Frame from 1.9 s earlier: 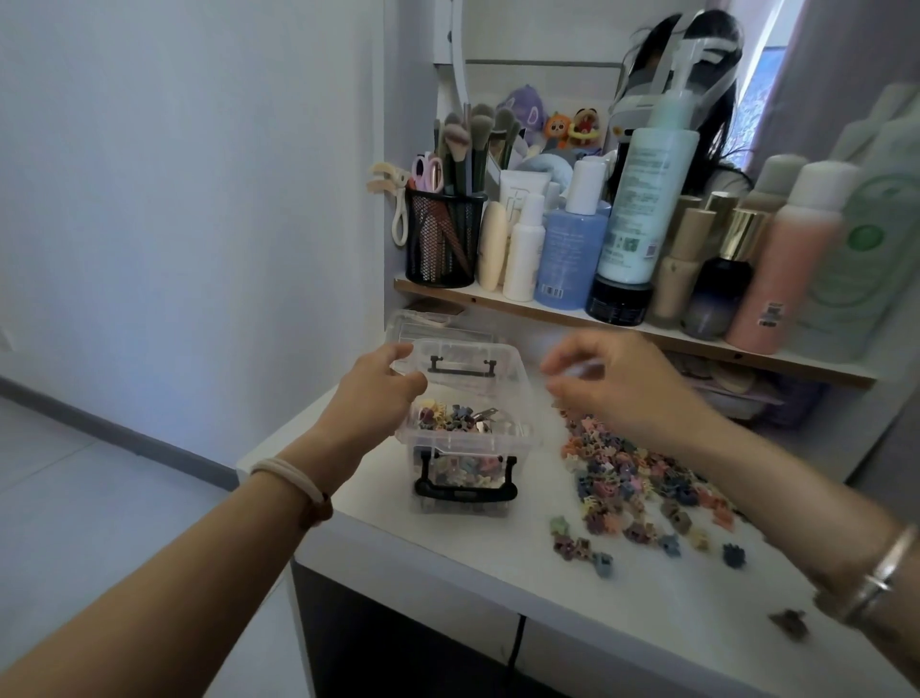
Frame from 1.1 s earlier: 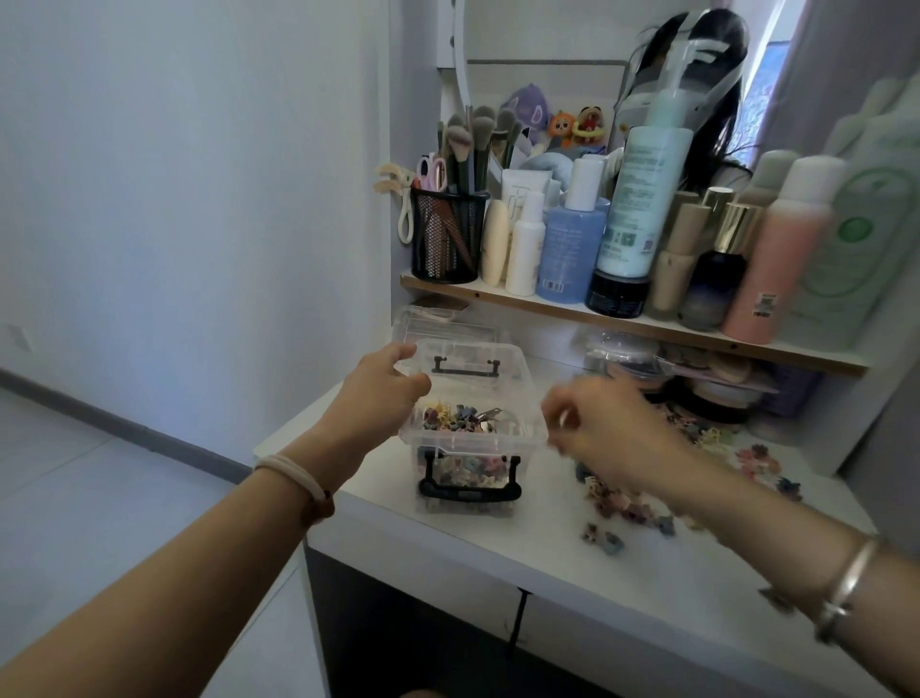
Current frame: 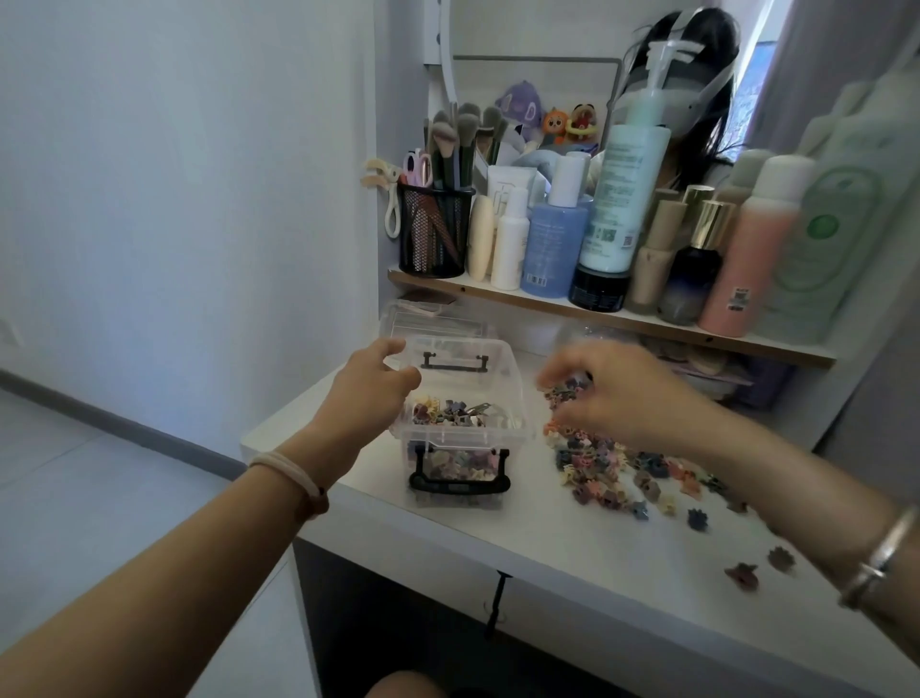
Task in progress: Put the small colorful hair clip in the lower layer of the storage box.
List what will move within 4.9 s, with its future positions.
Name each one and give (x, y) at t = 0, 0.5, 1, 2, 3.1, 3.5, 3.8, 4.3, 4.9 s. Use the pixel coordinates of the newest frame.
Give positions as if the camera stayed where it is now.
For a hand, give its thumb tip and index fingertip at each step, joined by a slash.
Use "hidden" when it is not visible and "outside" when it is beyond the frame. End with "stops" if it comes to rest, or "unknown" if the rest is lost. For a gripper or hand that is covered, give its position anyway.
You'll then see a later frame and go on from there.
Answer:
right hand: (545, 404)/(522, 371) (560, 469)/(533, 476) (565, 463)/(533, 459) (557, 441)/(517, 445) (535, 425)/(536, 442) (501, 353)/(498, 342) (535, 387)/(519, 377) (523, 419)/(518, 419) (528, 384)/(520, 373)

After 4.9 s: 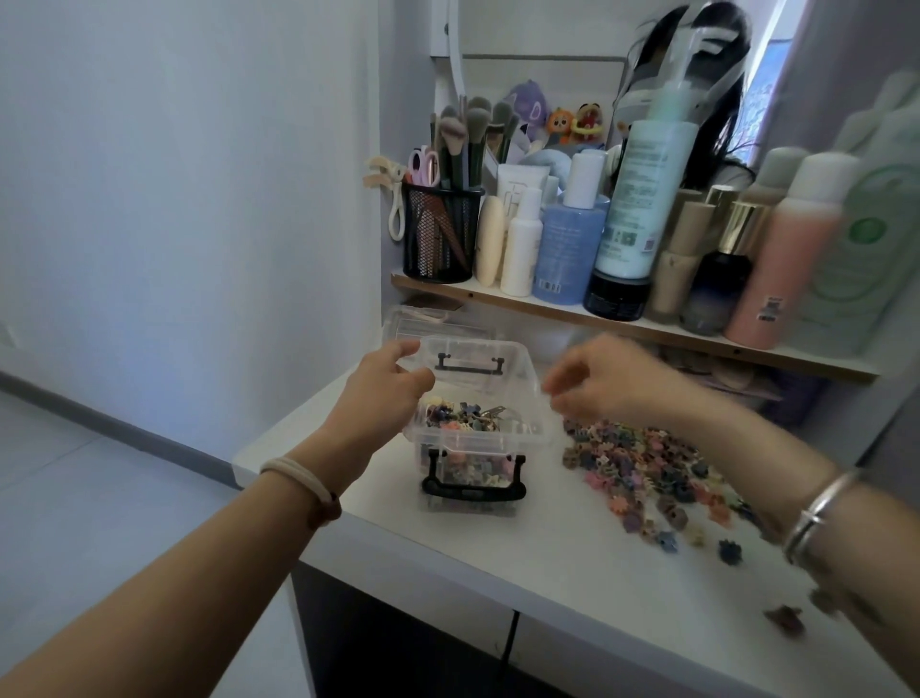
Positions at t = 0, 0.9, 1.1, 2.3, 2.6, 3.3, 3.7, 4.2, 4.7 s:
clear plastic storage box with black latches: (473, 427) (473, 427) (473, 426) (477, 414) stops
left hand: (428, 366)/(422, 334) (428, 367)/(425, 335) (428, 369)/(424, 337) (435, 354)/(429, 325) stops
right hand: (542, 400)/(533, 388) (536, 363)/(519, 354) (571, 447)/(548, 427) (567, 412)/(546, 414) (564, 416)/(542, 417) (518, 343)/(506, 319) (552, 396)/(555, 406) (508, 326)/(500, 319) (534, 394)/(561, 371)

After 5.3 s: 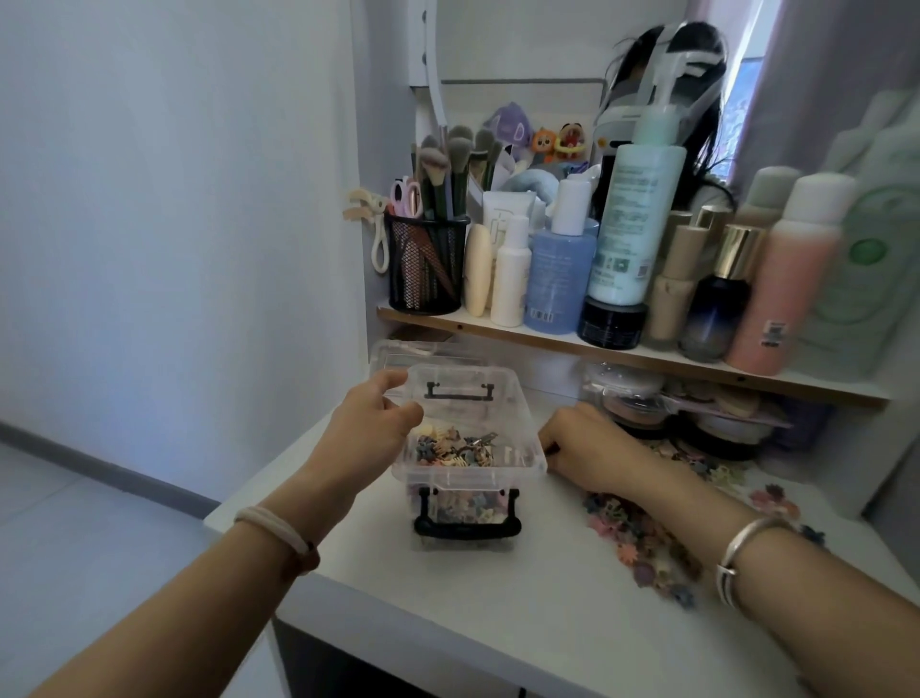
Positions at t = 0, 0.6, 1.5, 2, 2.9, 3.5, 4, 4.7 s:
small dark blue hair clip: hidden (552, 456) (504, 402) hidden hidden hidden hidden hidden
small pale yellow hair clip: hidden hidden hidden hidden (569, 461) (558, 499) stops
right hand: (546, 452)/(526, 463) (560, 405)/(543, 388) (513, 360)/(504, 347) (567, 450)/(547, 456) (583, 449)/(551, 448) (576, 449)/(550, 437) (517, 364)/(505, 342) (591, 449)/(567, 457)

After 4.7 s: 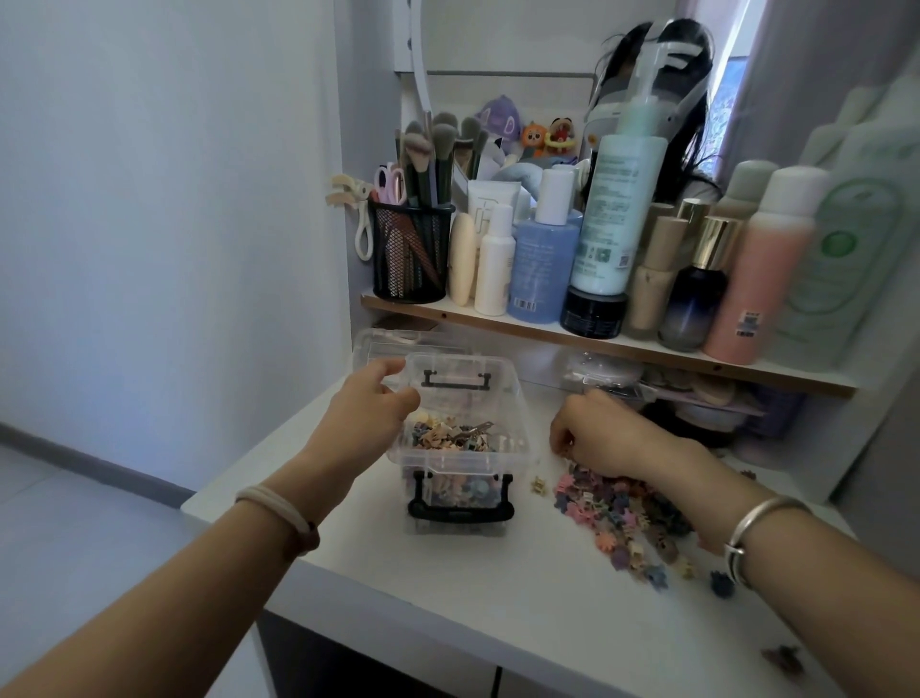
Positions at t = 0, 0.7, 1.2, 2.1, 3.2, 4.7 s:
right hand: (572, 436)/(549, 445) (568, 418)/(548, 408) (568, 426)/(550, 423) (576, 444)/(558, 449) (535, 371)/(525, 358) (536, 428)/(524, 434)

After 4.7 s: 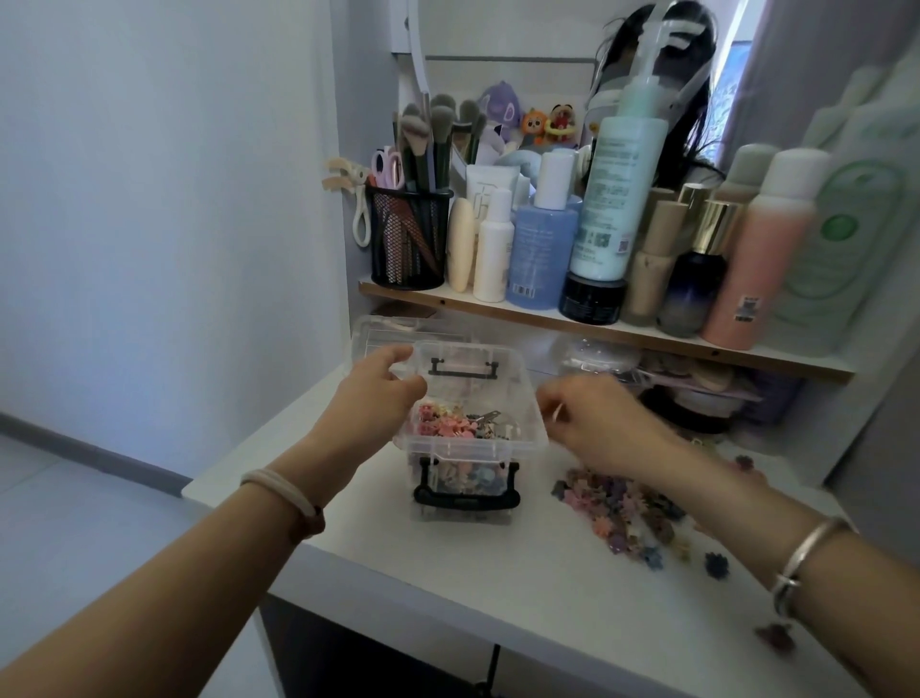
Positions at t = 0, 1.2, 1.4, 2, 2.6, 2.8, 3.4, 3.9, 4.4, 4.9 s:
clear plastic storage box with black latches: (466, 433) (478, 438) (477, 439) (479, 439) (481, 440) stops
left hand: (422, 376)/(417, 342) (433, 384)/(427, 351) (433, 385)/(425, 349) (434, 383)/(428, 349) (435, 384)/(432, 348) (437, 382)/(431, 347) (436, 380)/(432, 344) (439, 381)/(435, 346) stops
right hand: (534, 413)/(522, 419) (527, 347)/(513, 336) (559, 450)/(526, 420) (510, 344)/(501, 320) (561, 443)/(555, 440) (572, 439)/(557, 442) (539, 345)/(525, 335) (577, 423)/(554, 423) (564, 378)/(553, 356) (583, 418)/(557, 420)

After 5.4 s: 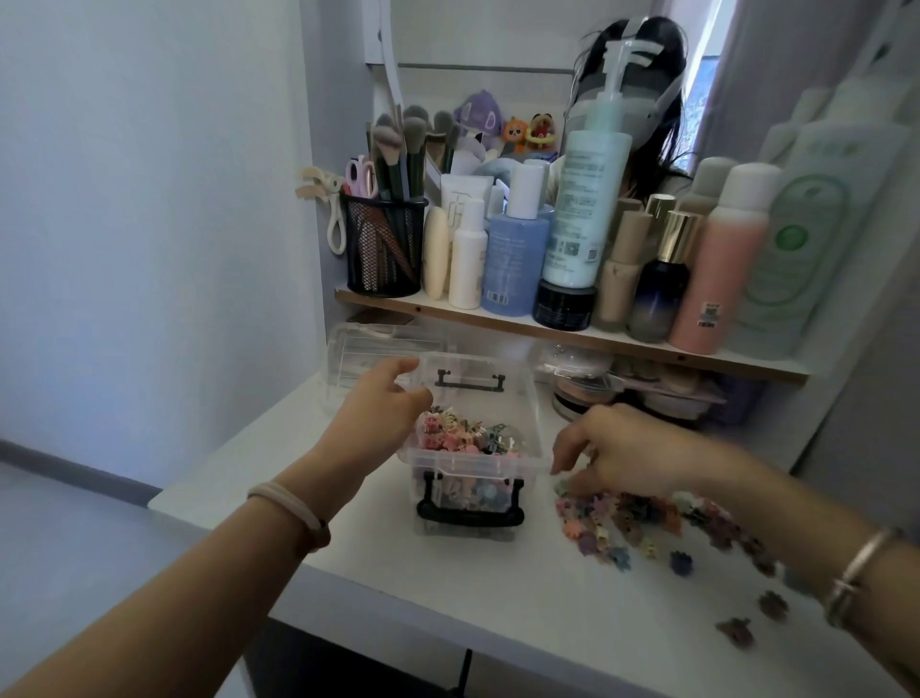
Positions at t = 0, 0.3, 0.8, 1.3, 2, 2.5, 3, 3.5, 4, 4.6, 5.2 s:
clear plastic storage box with black latches: (470, 445) (472, 445) (473, 446) (472, 447) (474, 448) (474, 451) (475, 450) (474, 450) (475, 450) (489, 450) (486, 446)
small pink hair clip: (563, 507) (563, 507) (563, 507) (549, 488) hidden hidden hidden hidden hidden hidden hidden
right hand: (560, 484)/(541, 471) (567, 467)/(538, 470) (540, 402)/(525, 379) (552, 481)/(530, 478) (551, 485)/(541, 464) (529, 370)/(518, 360) (568, 469)/(542, 456) (537, 358)/(523, 343) (579, 453)/(554, 456) (567, 448)/(541, 437) (560, 381)/(540, 373)

